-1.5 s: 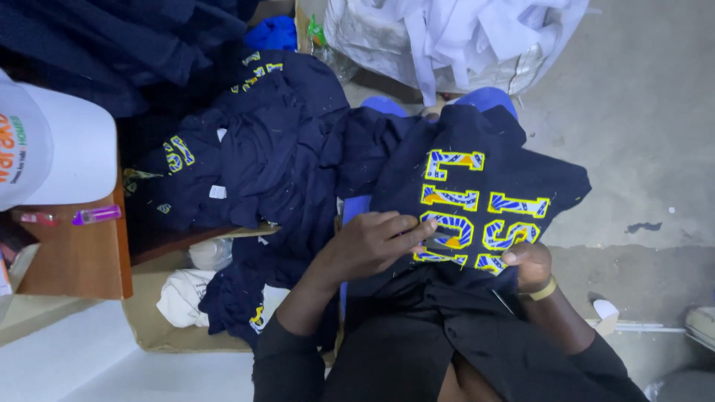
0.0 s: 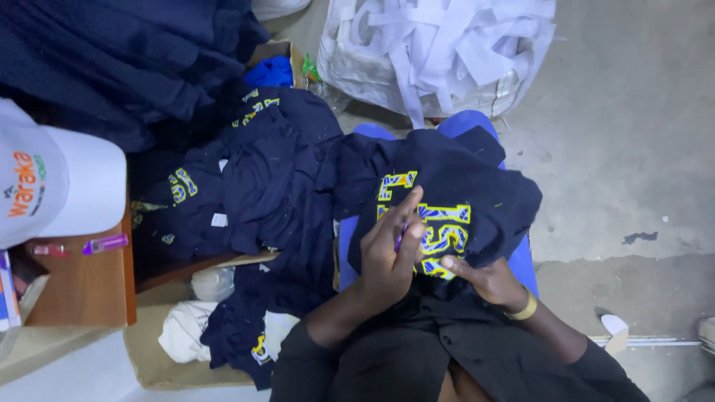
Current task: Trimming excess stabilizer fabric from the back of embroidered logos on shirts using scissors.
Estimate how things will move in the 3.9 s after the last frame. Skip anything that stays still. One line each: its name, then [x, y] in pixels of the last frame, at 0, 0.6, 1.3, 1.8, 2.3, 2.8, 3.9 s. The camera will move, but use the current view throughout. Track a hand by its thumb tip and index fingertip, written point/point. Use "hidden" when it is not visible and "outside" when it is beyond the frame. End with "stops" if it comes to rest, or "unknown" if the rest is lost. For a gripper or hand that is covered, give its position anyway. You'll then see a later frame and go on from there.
navy shirt with yellow embroidered lettering: [436, 218] [440, 207] [438, 204] [445, 204] [450, 183] [427, 182] [399, 199]
purple thread snips: [401, 233] [433, 237] [442, 232] [330, 235] [93, 287] [91, 305] [91, 305]
left hand: [421, 226]/[419, 186] [452, 234]/[443, 205] [450, 232]/[447, 206] [356, 221]/[340, 196] [102, 279]/[74, 282] [455, 250]/[435, 190] [332, 190]/[393, 166]
right hand: [439, 256]/[435, 246] [476, 246]/[479, 221] [470, 249]/[474, 216] [503, 231]/[500, 198] [511, 221]/[498, 188] [464, 225]/[449, 190] [424, 192]/[416, 172]

